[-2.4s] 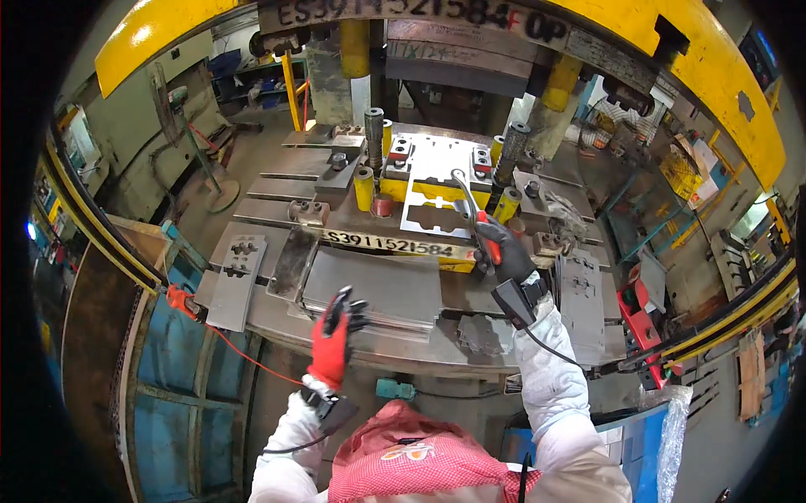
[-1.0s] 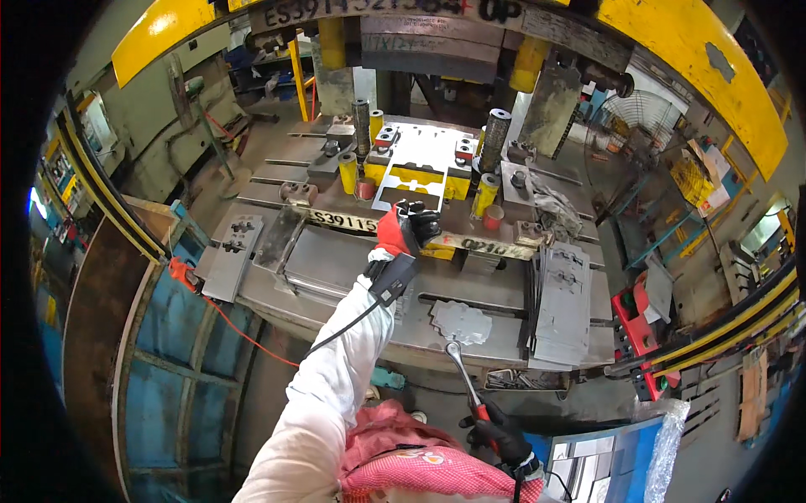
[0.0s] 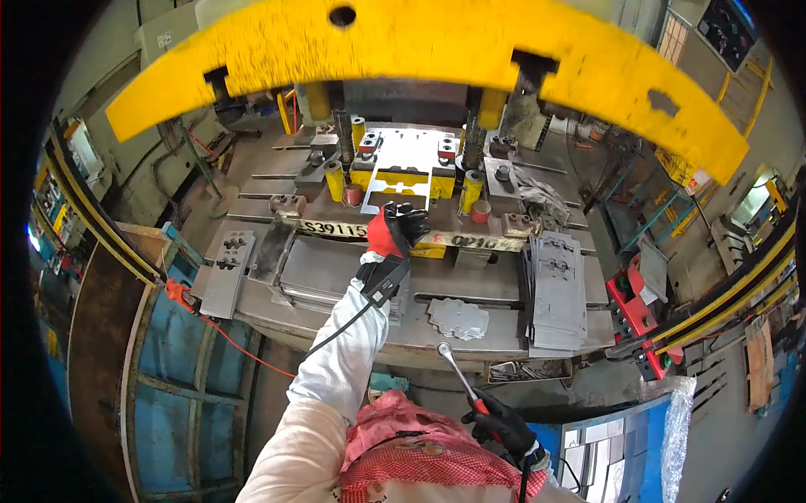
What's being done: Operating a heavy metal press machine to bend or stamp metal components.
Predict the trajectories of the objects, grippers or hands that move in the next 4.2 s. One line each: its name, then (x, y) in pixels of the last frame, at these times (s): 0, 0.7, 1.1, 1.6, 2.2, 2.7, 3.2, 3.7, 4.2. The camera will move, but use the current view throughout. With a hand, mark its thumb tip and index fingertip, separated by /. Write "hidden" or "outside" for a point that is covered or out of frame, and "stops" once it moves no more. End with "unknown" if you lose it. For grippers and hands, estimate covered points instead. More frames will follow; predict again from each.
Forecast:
red-handled magnetic pickup tool: (469, 390) (477, 386) (473, 331) (447, 170) (489, 367) (507, 323) (428, 311) (426, 289) (443, 361)
rectangular steel sheet: (403, 171) (410, 168) (404, 171) (411, 178) (377, 211) (207, 312) (80, 340) hidden hidden
rectangular steel sheet: (330, 268) (330, 268) (330, 268) (330, 268) (330, 268) (330, 268) (330, 268) (330, 268) (327, 293)
small stamped metal part: hidden hidden hidden (410, 133) (462, 316) (455, 315) (446, 314) stops
left hand: (389, 202)/(409, 204) (390, 199)/(409, 203) (389, 203)/(410, 205) (399, 219)/(409, 214) (340, 263)/(355, 251) (204, 387)/(210, 375) (87, 341)/(87, 335) (293, 354)/(289, 339) (350, 339)/(356, 322)
right hand: (478, 418)/(475, 393) (485, 420)/(482, 392) (480, 365)/(479, 328) (443, 183)/(442, 174) (484, 396)/(495, 372) (460, 342)/(464, 324) (423, 343)/(431, 308) (438, 314)/(437, 299) (451, 400)/(451, 368)

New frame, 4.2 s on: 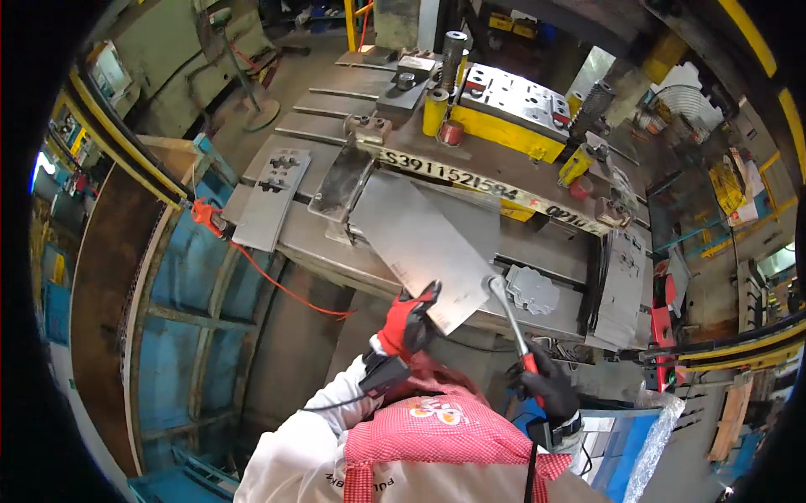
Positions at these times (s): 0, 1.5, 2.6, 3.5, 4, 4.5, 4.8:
red-handled magnetic pickup tool: (519, 337) (554, 231) (556, 230) (554, 228) (555, 231) (557, 231) (550, 232)
rectangular steel sheet: (422, 249) (513, 125) (517, 123) stops
left hand: (425, 299)/(432, 280) (434, 188)/(442, 175) (336, 251)/(312, 231) (337, 251)/(314, 231) (339, 249)/(314, 230) (336, 266)/(318, 245) (452, 218)/(456, 212)
right hand: (523, 380)/(522, 345) (566, 264)/(551, 243) (570, 259)/(553, 239) (567, 259)/(550, 243) (569, 256)/(551, 237) (565, 261)/(551, 238) (557, 265)/(545, 243)

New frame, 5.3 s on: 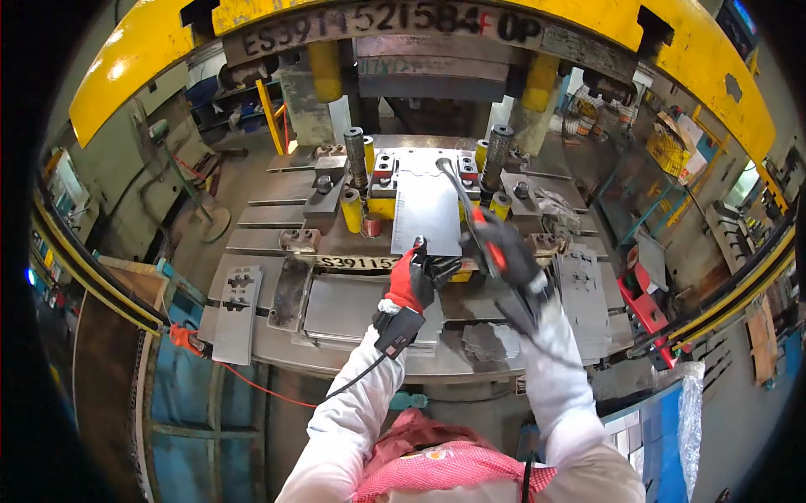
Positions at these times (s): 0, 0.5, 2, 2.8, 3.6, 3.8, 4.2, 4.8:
red-handled magnetic pickup tool: (471, 211) (535, 336) (531, 389) (521, 393) (480, 412) (482, 411) stops
rectangular steel sheet: (427, 201) (436, 208) (451, 177) (438, 180) stops
small stamped metal part: (427, 165) (498, 271) (500, 343) stops
left hand: (423, 238)/(447, 243) (424, 236)/(446, 245) (425, 200)/(435, 199) (340, 301)/(330, 287) (296, 369)/(290, 344) stops
right hand: (485, 226)/(472, 217) (534, 363)/(535, 332) (530, 418)/(526, 392) (528, 422)/(518, 409) (495, 440)/(486, 411) (498, 440)/(489, 411) (503, 436)/(494, 406) (501, 437)/(493, 406)

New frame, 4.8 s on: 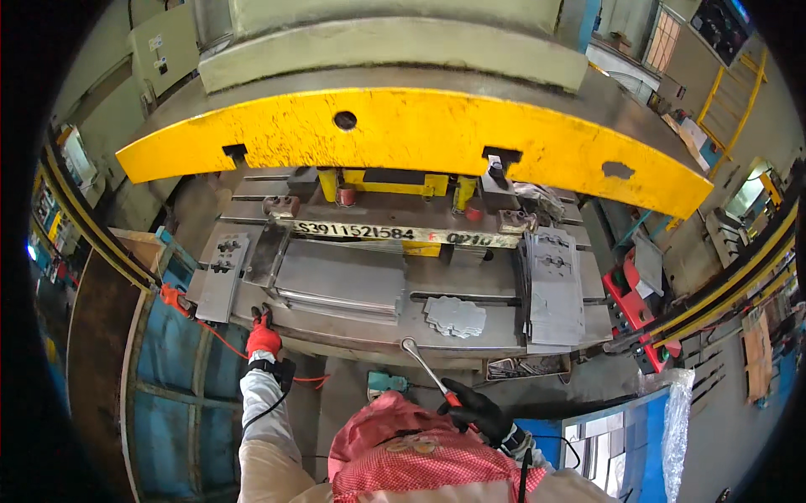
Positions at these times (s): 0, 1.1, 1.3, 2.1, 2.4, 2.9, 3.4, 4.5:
red-handled magnetic pickup tool: (440, 384) (437, 157) (480, 241) (499, 356) (455, 330) (450, 296) (438, 194) (483, 352)
rectangular steel sheet: (399, 155) (399, 155) (399, 155) (371, 165) (337, 286) (383, 237) (391, 168) (393, 167)
small stamped metal part: hidden (405, 126) (444, 169) (455, 316) stops
left hand: (272, 333)/(268, 309) (254, 327)/(241, 308) (275, 290)/(259, 267) (335, 216)/(337, 205) (316, 237)/(327, 229) (338, 154)/(370, 167) (368, 214)/(402, 220) (381, 204)/(403, 203)
right hand: (452, 412)/(447, 380) (447, 170)/(441, 170) (480, 270)/(475, 261) (491, 387)/(500, 359) (471, 377)/(470, 330) (459, 331)/(448, 305) (448, 205)/(442, 198) (489, 378)/(481, 362)

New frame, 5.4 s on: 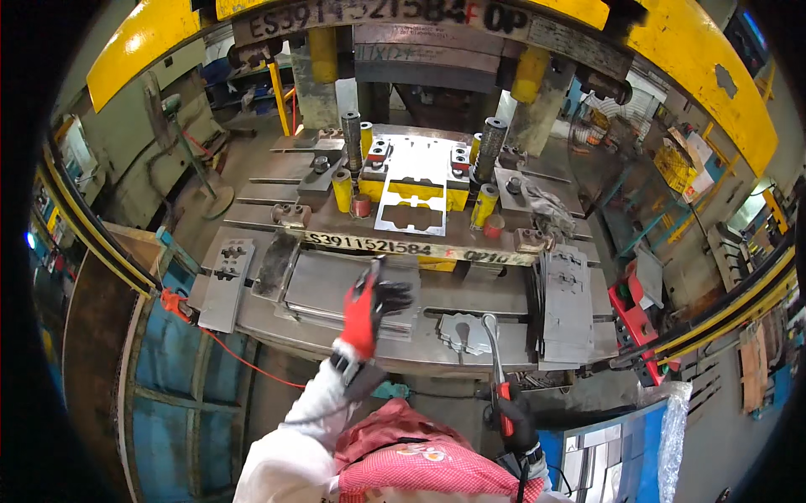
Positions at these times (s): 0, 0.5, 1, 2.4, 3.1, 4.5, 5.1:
red-handled magnetic pickup tool: (499, 373) (470, 388) (463, 394) (471, 369) (486, 377) (489, 384) (488, 385)
left hand: (375, 274)/(386, 265) (285, 355)/(273, 331) (282, 348)/(274, 332) (402, 249)/(424, 266) (407, 220)/(434, 233) stops
right hand: (502, 401)/(498, 380) (479, 419)/(474, 393) (475, 425)/(471, 395) (480, 402)/(476, 368) (495, 406)/(487, 382) (497, 411)/(489, 391) (495, 413)/(489, 389)

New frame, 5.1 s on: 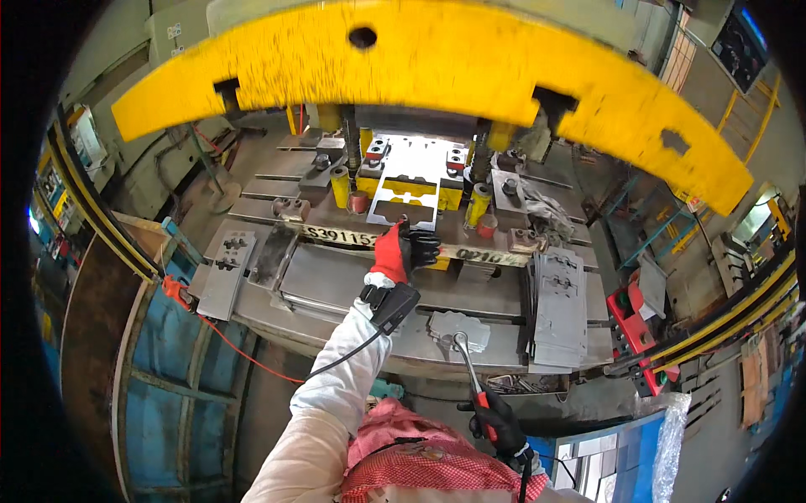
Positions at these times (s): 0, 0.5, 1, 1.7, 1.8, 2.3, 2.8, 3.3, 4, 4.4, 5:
red-handled magnetic pickup tool: (476, 384) (477, 382) (489, 295) (497, 271) (506, 332) (490, 366) (434, 319) (436, 327) (451, 347) (449, 282) (451, 272)
rectangular steel sheet: (409, 177) (417, 179) (410, 179) (408, 187) (412, 185) (265, 308) (90, 338) hidden hidden hidden hidden
rectangular steel sheet: (334, 277) (334, 277) (334, 277) (334, 277) (334, 277) (334, 277) (334, 277) (325, 281) (394, 225) (404, 188) (401, 176)
small stamped metal part: hidden hidden hidden (460, 198) (478, 271) (451, 331) stops
left hand: (400, 216)/(428, 229) (405, 215)/(433, 232) (403, 216)/(429, 227) (396, 217)/(408, 211) (397, 212)/(408, 204) (253, 364)/(261, 354) (111, 323)/(116, 311) (331, 341)/(354, 333) (367, 249)/(375, 245) (387, 203)/(394, 198) (253, 286)/(233, 278)
right hand: (481, 412)/(478, 389) (483, 412)/(482, 383) (489, 327)/(487, 297) (493, 294)/(490, 274) (503, 359)/(502, 335) (486, 389)/(488, 367) (440, 348)/(441, 322) (444, 359)/(444, 327) (457, 387)/(455, 350) (461, 311)/(453, 294) (461, 298)/(455, 279)

